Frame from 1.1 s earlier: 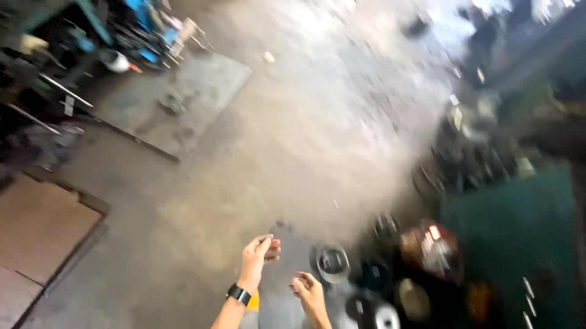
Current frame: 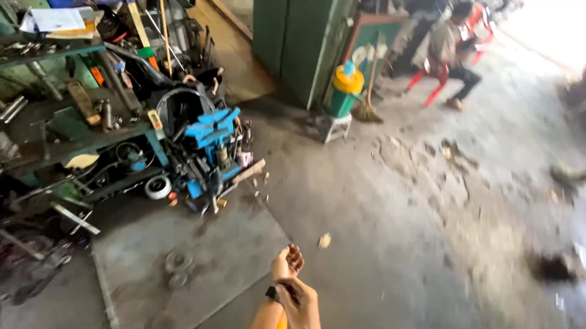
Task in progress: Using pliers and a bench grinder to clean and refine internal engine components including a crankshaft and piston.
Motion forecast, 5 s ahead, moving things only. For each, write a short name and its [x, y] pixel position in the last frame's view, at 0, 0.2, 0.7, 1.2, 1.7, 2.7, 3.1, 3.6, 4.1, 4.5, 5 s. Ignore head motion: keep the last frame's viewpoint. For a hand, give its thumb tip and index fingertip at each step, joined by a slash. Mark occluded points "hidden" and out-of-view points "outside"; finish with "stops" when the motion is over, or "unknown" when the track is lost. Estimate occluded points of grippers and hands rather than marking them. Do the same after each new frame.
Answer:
left hand: [288, 247]/[292, 247] [315, 196]/[319, 197] [304, 112]/[308, 112] [283, 57]/[286, 58] [262, 32]/[265, 34] outside outside outside outside outside outside
right hand: [282, 287]/[281, 285] [332, 222]/[329, 220] [328, 101]/[324, 104] [300, 49]/[298, 52] [275, 8]/[274, 11] outside outside outside outside outside outside

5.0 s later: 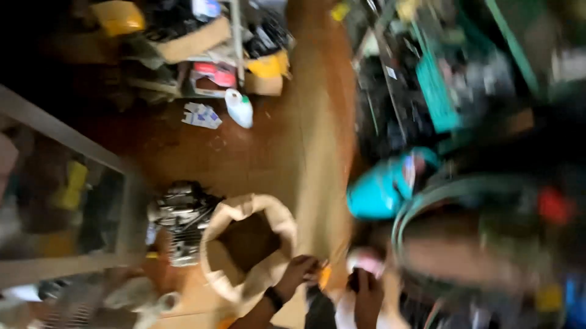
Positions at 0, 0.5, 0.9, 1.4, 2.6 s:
left hand: [314, 255]/[318, 260] [301, 188]/[306, 187] [280, 87]/[286, 86] [189, 10]/[196, 9] outside
right hand: [363, 271]/[355, 272] [348, 154]/[343, 159] [319, 88]/[316, 94] [258, 51]/[258, 58] [28, 67]/[43, 73]

